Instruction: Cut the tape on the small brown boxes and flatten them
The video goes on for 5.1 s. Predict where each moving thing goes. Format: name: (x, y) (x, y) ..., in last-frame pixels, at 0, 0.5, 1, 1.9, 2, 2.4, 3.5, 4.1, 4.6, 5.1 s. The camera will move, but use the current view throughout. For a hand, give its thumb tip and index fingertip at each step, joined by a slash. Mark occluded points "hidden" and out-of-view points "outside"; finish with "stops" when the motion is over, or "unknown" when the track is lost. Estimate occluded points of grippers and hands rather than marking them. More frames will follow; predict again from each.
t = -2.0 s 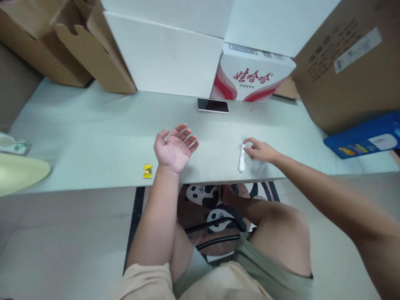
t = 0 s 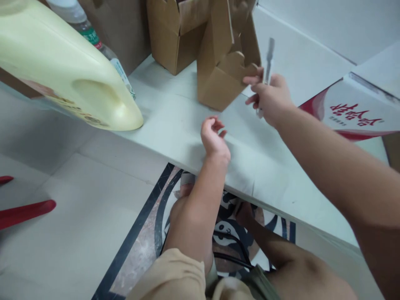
white utility knife: (267, 73) outside outside outside hidden hidden outside outside outside outside
small brown cardboard box: (226, 57) (319, 183) (320, 186) (325, 180) (320, 180) (321, 182) (320, 176) (312, 152) (314, 155) (313, 173)
left hand: (210, 119)/(214, 118) (273, 128)/(281, 129) (315, 151)/(305, 140) (332, 156)/(313, 152) (336, 163)/(308, 151) (328, 170)/(314, 162) (323, 162)/(307, 155) (295, 151)/(289, 147) (300, 154)/(287, 160) (293, 187)/(279, 190)
right hand: (251, 88)/(250, 77) (369, 197)/(380, 190) (363, 200)/(369, 180) (376, 215)/(354, 214) unknown

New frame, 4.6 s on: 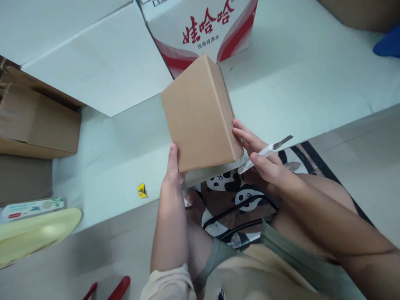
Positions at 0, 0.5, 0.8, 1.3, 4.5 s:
white utility knife: (264, 153) (281, 146) (258, 168) (261, 135) (255, 155)
small brown cardboard box: (200, 115) (216, 128) (199, 144) (202, 141) (201, 136)
left hand: (171, 139)/(190, 139) (208, 158)/(206, 168) (176, 155)/(183, 138) (192, 156)/(203, 138) (164, 155)/(170, 146)
right hand: (250, 157)/(233, 130) (257, 147)/(242, 139) (235, 173)/(221, 167) (283, 125)/(278, 125) (238, 164)/(247, 137)

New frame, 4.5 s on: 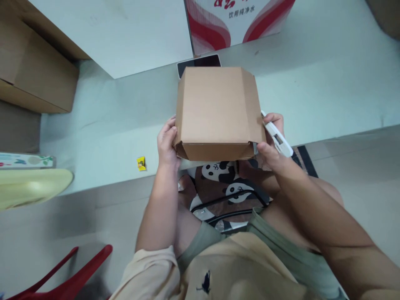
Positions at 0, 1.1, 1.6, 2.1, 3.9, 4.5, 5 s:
white utility knife: (277, 137) (305, 129) (295, 132) (284, 125) (223, 128) (223, 128) (199, 124)
small brown cardboard box: (217, 112) (221, 108) (210, 123) (194, 118) outside (310, 4) (310, 4)
left hand: (175, 126)/(179, 120) (184, 128)/(178, 121) unknown
right hand: (252, 147)/(264, 123) (283, 122)/(282, 110) (277, 130)/(280, 118) (266, 122)/(268, 113) (385, 76)/outside (249, 120)/(244, 113) (198, 132)/(202, 126)

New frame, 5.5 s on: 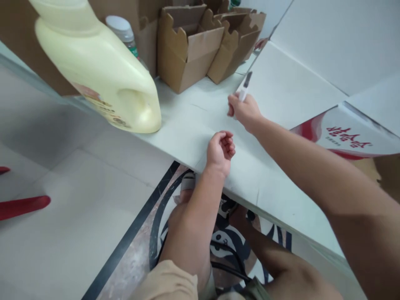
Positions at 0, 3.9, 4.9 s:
white utility knife: (242, 92) hidden (384, 227)
small brown cardboard box: (236, 46) (265, 166) (263, 160)
left hand: (224, 134)/(229, 135) (288, 154)/(285, 153) (311, 190)/(300, 156)

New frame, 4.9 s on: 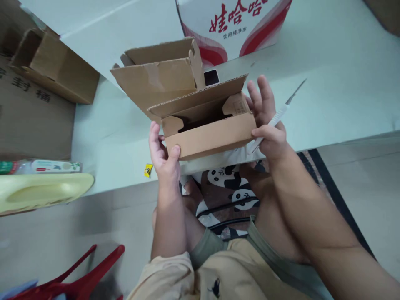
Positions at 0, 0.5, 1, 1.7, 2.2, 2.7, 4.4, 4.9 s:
white utility knife: (275, 119) (275, 129) (283, 129) (252, 154) (290, 147) (287, 131) (275, 119) (268, 131)
small brown cardboard box: (203, 121) (204, 140) (205, 128) (176, 111) (195, 119) (213, 134) (216, 138) (212, 141)
left hand: (180, 150)/(157, 125) (178, 158)/(146, 129) (172, 146)/(169, 134) (153, 146)/(175, 144) (183, 149)/(188, 146) (208, 166)/(212, 174) (185, 167)/(182, 142) (182, 164)/(183, 141)
right hand: (245, 125)/(252, 78) (247, 139)/(236, 118) (250, 131)/(240, 110) (234, 161)/(213, 128) (259, 154)/(231, 142) (258, 135)/(240, 138) (300, 123)/(293, 112) unknown

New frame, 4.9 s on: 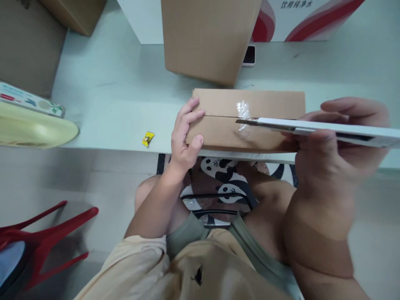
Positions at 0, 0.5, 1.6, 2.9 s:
white utility knife: (346, 121) (325, 132) (384, 107) (321, 119)
small brown cardboard box: (247, 121) (248, 120) (245, 123) (236, 69)
left hand: (204, 137)/(206, 113) (205, 137)/(203, 114) (197, 137)/(191, 106) (175, 118)/(174, 116)

